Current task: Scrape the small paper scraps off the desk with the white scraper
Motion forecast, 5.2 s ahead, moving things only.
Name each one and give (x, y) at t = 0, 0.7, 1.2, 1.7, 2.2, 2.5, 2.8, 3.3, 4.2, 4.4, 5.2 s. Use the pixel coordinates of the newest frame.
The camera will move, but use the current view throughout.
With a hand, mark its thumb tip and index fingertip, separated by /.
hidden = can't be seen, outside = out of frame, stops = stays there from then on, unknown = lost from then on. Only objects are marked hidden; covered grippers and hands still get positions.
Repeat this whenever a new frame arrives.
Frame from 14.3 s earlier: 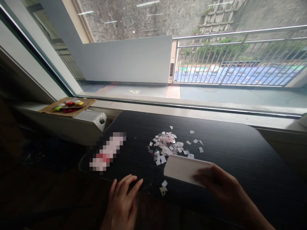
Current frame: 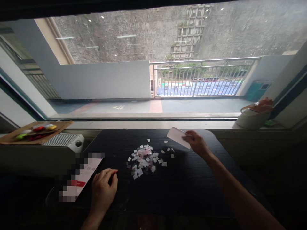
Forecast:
white plastic scraper: (179, 137) (197, 170) (190, 170) (187, 178) (197, 196) (186, 165) (190, 169) (193, 171) (193, 188) (197, 195) (186, 147)
right hand: (183, 136)/(183, 134) (204, 167)/(200, 162) (198, 167)/(194, 162) (191, 172)/(186, 169) (200, 187)/(194, 184) (192, 162)/(188, 158) (193, 163)/(188, 159) (197, 165)/(191, 161) (196, 180)/(190, 177) (200, 186)/(194, 183) (192, 146)/(188, 141)

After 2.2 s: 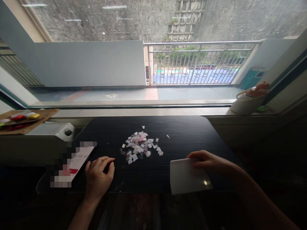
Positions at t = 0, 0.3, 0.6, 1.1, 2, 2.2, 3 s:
white plastic scraper: (190, 176) (180, 149) (184, 153) (187, 154) (187, 169) (189, 174) (181, 133)
right hand: (193, 168)/(187, 165) (187, 146)/(182, 142) (187, 147)/(183, 143) (191, 149)/(185, 145) (189, 162)/(183, 159) (193, 167)/(187, 165) (187, 131)/(184, 127)

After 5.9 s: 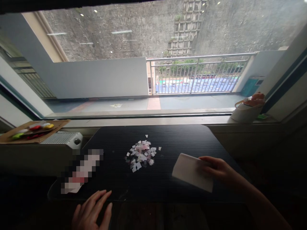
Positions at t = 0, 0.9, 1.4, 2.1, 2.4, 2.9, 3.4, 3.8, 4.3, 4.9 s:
white plastic scraper: (193, 172) (168, 183) (166, 193) (164, 166) (164, 176) (157, 182) (160, 197) (151, 164) (164, 177) (169, 172)
left hand: (105, 204)/(109, 193) (109, 209)/(115, 196) (108, 208)/(114, 195) (108, 210)/(114, 198) (108, 211)/(115, 198) (108, 211)/(114, 199) (108, 211)/(114, 198) (109, 212)/(114, 199) stops
right hand: (199, 166)/(194, 162) (173, 172)/(169, 169) (170, 182)/(166, 179) (169, 160)/(166, 156) (169, 166)/(166, 162) (162, 172)/(158, 171) (164, 190)/(157, 188) (160, 164)/(155, 160) (169, 170)/(165, 164) (173, 166)/(171, 159)

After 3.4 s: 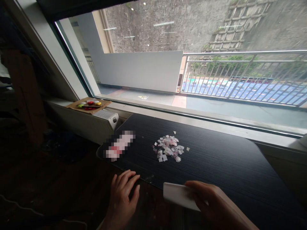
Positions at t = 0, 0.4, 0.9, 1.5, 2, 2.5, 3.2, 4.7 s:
white plastic scraper: (184, 196) (179, 161) (190, 179) (196, 176) (195, 185) (178, 169) (201, 181) (208, 166)
right hand: (190, 191)/(181, 186) (190, 164)/(183, 158) (198, 174)/(192, 166) (203, 172)/(199, 164) (205, 181)/(199, 172) (188, 167)/(181, 159) (208, 176)/(202, 168) (215, 163)/(208, 158)

